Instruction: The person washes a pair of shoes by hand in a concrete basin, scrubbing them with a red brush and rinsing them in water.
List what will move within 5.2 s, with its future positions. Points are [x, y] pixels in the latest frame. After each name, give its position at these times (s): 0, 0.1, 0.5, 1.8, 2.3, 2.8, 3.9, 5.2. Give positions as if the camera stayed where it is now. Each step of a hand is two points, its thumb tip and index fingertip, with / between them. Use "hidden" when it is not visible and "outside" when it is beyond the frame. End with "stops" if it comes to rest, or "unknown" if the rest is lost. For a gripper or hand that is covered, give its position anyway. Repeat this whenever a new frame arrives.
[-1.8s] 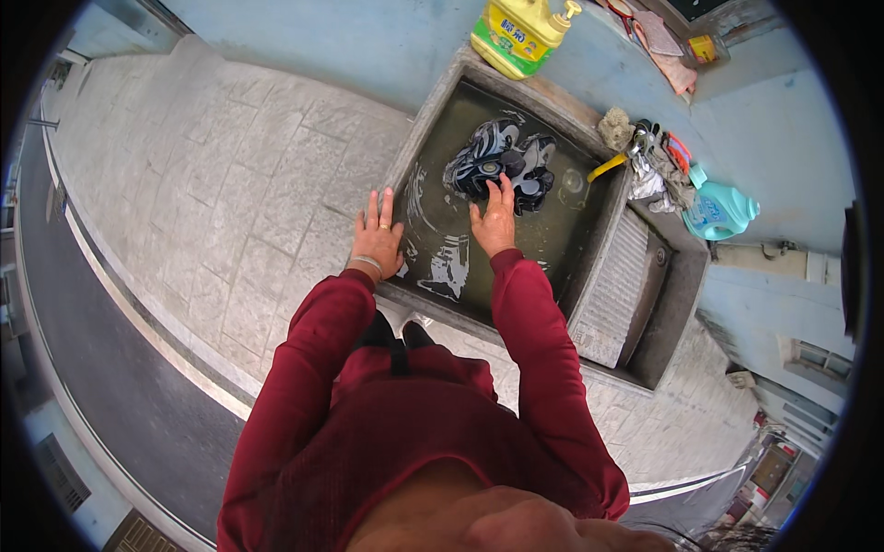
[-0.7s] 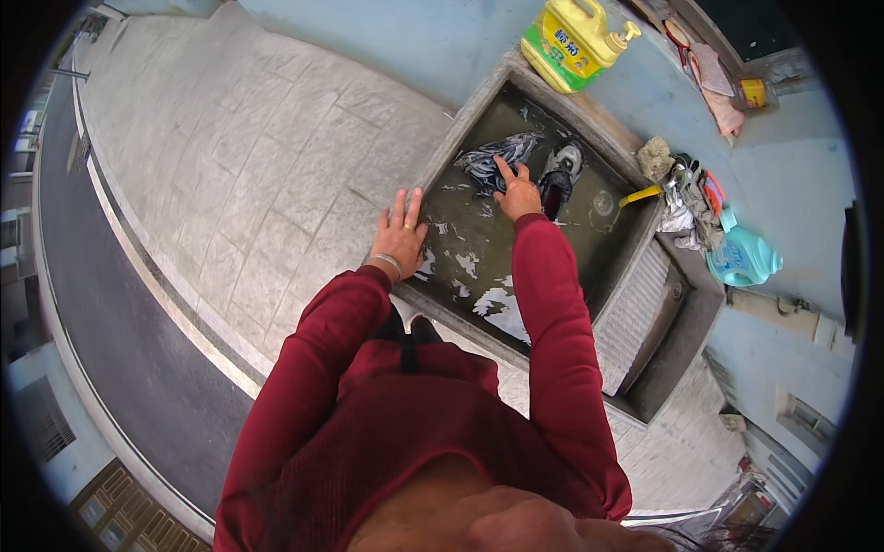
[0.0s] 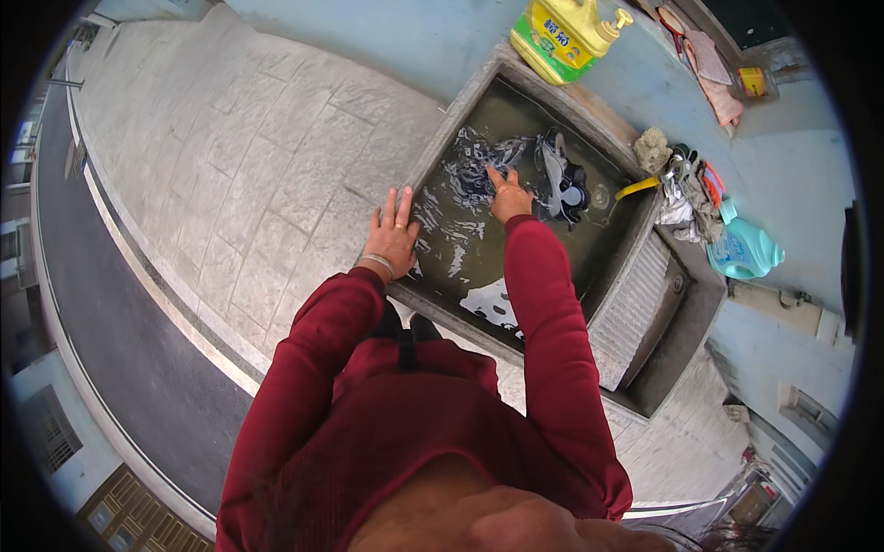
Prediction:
navy and grey sneaker: [489, 164] [491, 165] [491, 164] [481, 192] stops
navy and grey sneaker: [562, 178] [562, 178] [562, 178] [582, 181] [590, 177] [566, 190] [548, 209] [548, 209]
right hand: [492, 199]/[490, 166] [492, 200]/[487, 167] [492, 203]/[487, 167] [561, 210]/[583, 185] [560, 215]/[578, 187] [558, 238]/[561, 241] [545, 249]/[546, 255] [559, 243]/[554, 244]

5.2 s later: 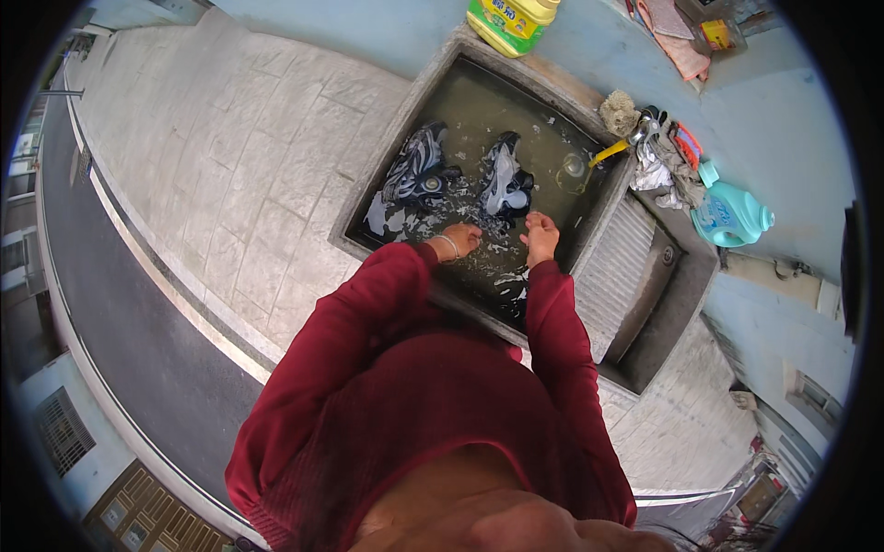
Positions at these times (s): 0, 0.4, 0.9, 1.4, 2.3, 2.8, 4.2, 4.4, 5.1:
navy and grey sneaker: [504, 181] [497, 176] [483, 164] [482, 169] [495, 207] [499, 219] [489, 237] [485, 240] [501, 233]
left hand: [478, 242]/[480, 234] [473, 232]/[470, 209] [466, 195]/[447, 175] [458, 188]/[449, 181] [458, 215]/[454, 208] [472, 219]/[468, 203] [475, 241]/[476, 240] [468, 250]/[477, 242] [477, 255]/[488, 234]
right hand: [531, 211]/[528, 213] [510, 197]/[515, 200] [484, 212]/[487, 205] [515, 234]/[520, 229] [496, 216]/[507, 205] [495, 231]/[506, 221] [490, 241]/[492, 238] [494, 240]/[494, 237] [500, 241]/[513, 230]

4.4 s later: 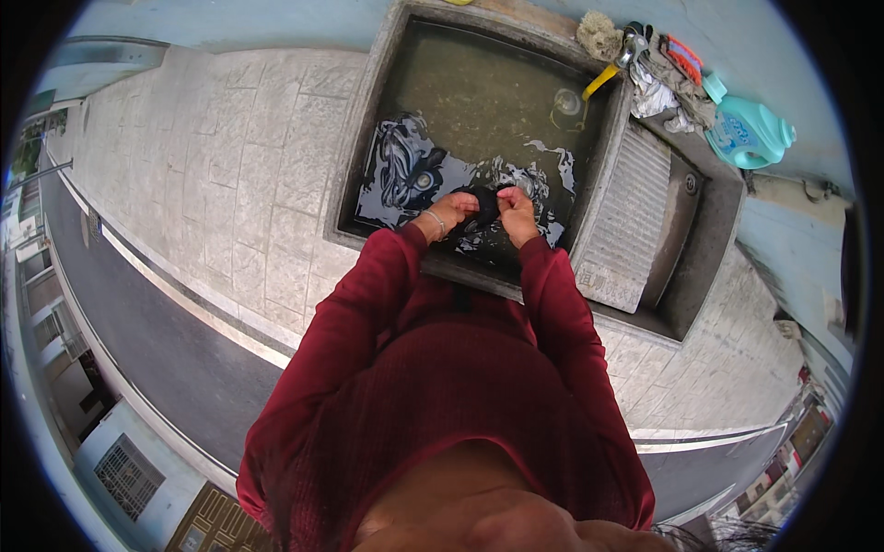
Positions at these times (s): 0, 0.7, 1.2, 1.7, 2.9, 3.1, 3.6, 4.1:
navy and grey sneaker: [486, 201] [501, 191] [502, 196] [506, 191] [485, 179] [483, 174] [459, 180] [463, 169]
left hand: [473, 214]/[481, 204] [483, 218]/[491, 194] [481, 212]/[484, 193] [482, 214]/[486, 192] [476, 183]/[471, 187] [482, 191]/[481, 190] [464, 203]/[454, 193] [458, 169]/[447, 167]
right hand: [499, 199]/[498, 195] [505, 198]/[517, 184] [513, 187]/[510, 191] [489, 211]/[492, 197] [534, 175]/[538, 156] [567, 159]/[572, 143] [608, 150]/[606, 140] [624, 167]/[618, 164]

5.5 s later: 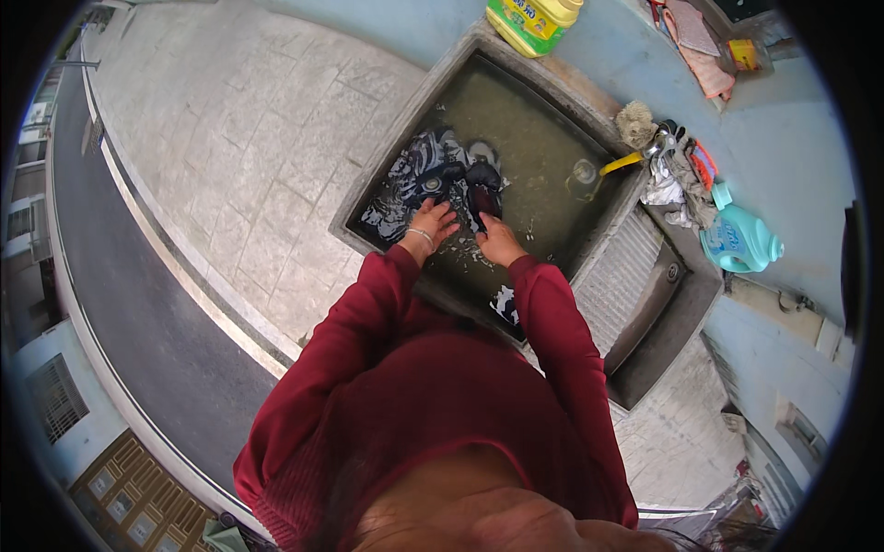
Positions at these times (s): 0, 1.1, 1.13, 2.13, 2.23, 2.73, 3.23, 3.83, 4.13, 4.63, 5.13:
navy and grey sneaker: [482, 184] [489, 177] [486, 176] [472, 186] [474, 185] [471, 190] [468, 191] [473, 192] [472, 186] [472, 198] [499, 195]
red insole: hidden hidden hidden hidden hidden hidden hidden hidden hidden [499, 216] [537, 238]
left hand: [445, 205]/[436, 195] [487, 226]/[463, 195] [488, 228]/[463, 196] [505, 222]/[472, 200] [507, 223]/[474, 201] [506, 224]/[474, 203] [503, 223]/[475, 203] [505, 221]/[483, 200] [502, 214]/[481, 194] [495, 220]/[477, 201] [486, 213]/[474, 195]
right hand: [484, 232]/[482, 217] [502, 216]/[509, 210] [501, 216]/[509, 209] [506, 213]/[514, 207] [509, 214]/[517, 207] [508, 216]/[514, 211] [509, 218]/[516, 213] [513, 215]/[516, 207] [506, 214]/[508, 214] [512, 234]/[518, 230] [566, 258]/[562, 256]

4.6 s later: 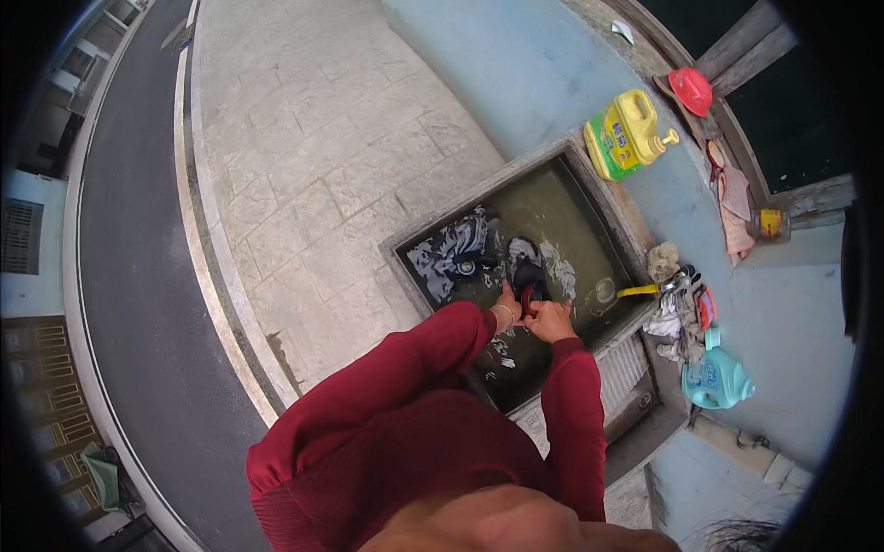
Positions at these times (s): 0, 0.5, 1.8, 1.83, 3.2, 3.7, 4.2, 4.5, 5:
navy and grey sneaker: [467, 247] [467, 247] [480, 235] [480, 235] [503, 275] [514, 289] [518, 284] [513, 296] [495, 284]
navy and grey sneaker: [526, 275] [551, 282] [570, 295] stops
red insole: [528, 301] [553, 330] [596, 400] stops
left hand: [515, 303]/[506, 281] [510, 295]/[506, 275] [465, 266]/[461, 228] [465, 266]/[462, 228] [483, 278]/[478, 262] [493, 299]/[502, 272] [496, 307]/[509, 265] [483, 313]/[491, 278] [479, 276]/[477, 282]
right hand: [530, 321]/[536, 319] [571, 357]/[567, 354] [500, 325]/[501, 310] [494, 320]/[496, 305] [491, 301]/[491, 300] [511, 309]/[507, 319] [505, 312]/[499, 315] [501, 317]/[497, 321] [488, 313]/[489, 303]

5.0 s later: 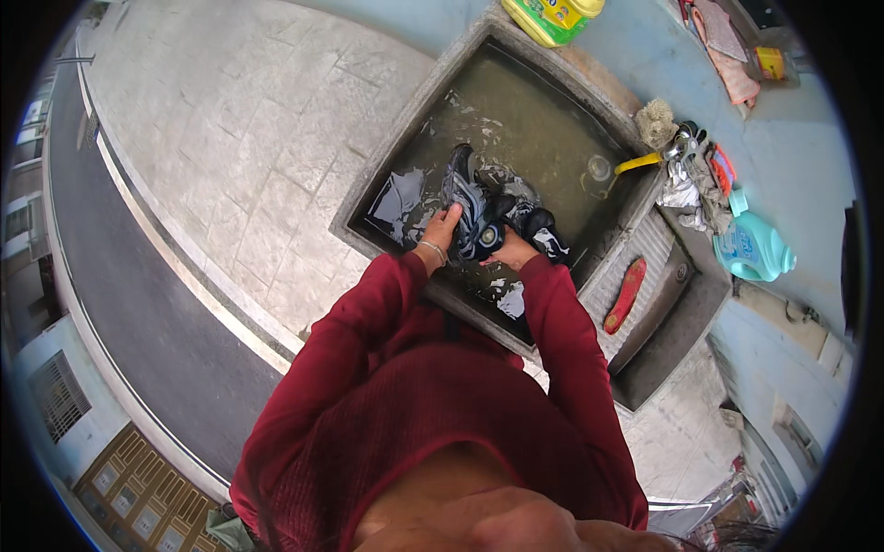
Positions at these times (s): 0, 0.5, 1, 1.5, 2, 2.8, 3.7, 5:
navy and grey sneaker: [472, 207] [474, 202] [478, 202] [465, 200] [466, 206] [446, 179] [462, 189] [453, 190]
navy and grey sneaker: [533, 221] [533, 221] [533, 221] [533, 221] [533, 221] [533, 221] [533, 221] [561, 241]
insole with black underside: hidden hidden hidden hidden hidden [596, 251] [624, 302] [622, 301]
left hand: [453, 205]/[457, 210] [469, 217]/[467, 201] [472, 220]/[468, 202] [455, 213]/[457, 211] [450, 213]/[454, 207] [425, 168]/[438, 182] [428, 175]/[475, 181] [426, 174]/[472, 192]
right hand: [474, 245]/[473, 231] [476, 241]/[484, 206] [476, 235]/[485, 201] [464, 239]/[475, 212] [464, 245]/[465, 219] [593, 267]/[590, 254] [631, 298]/[646, 290] [537, 261]/[543, 247]

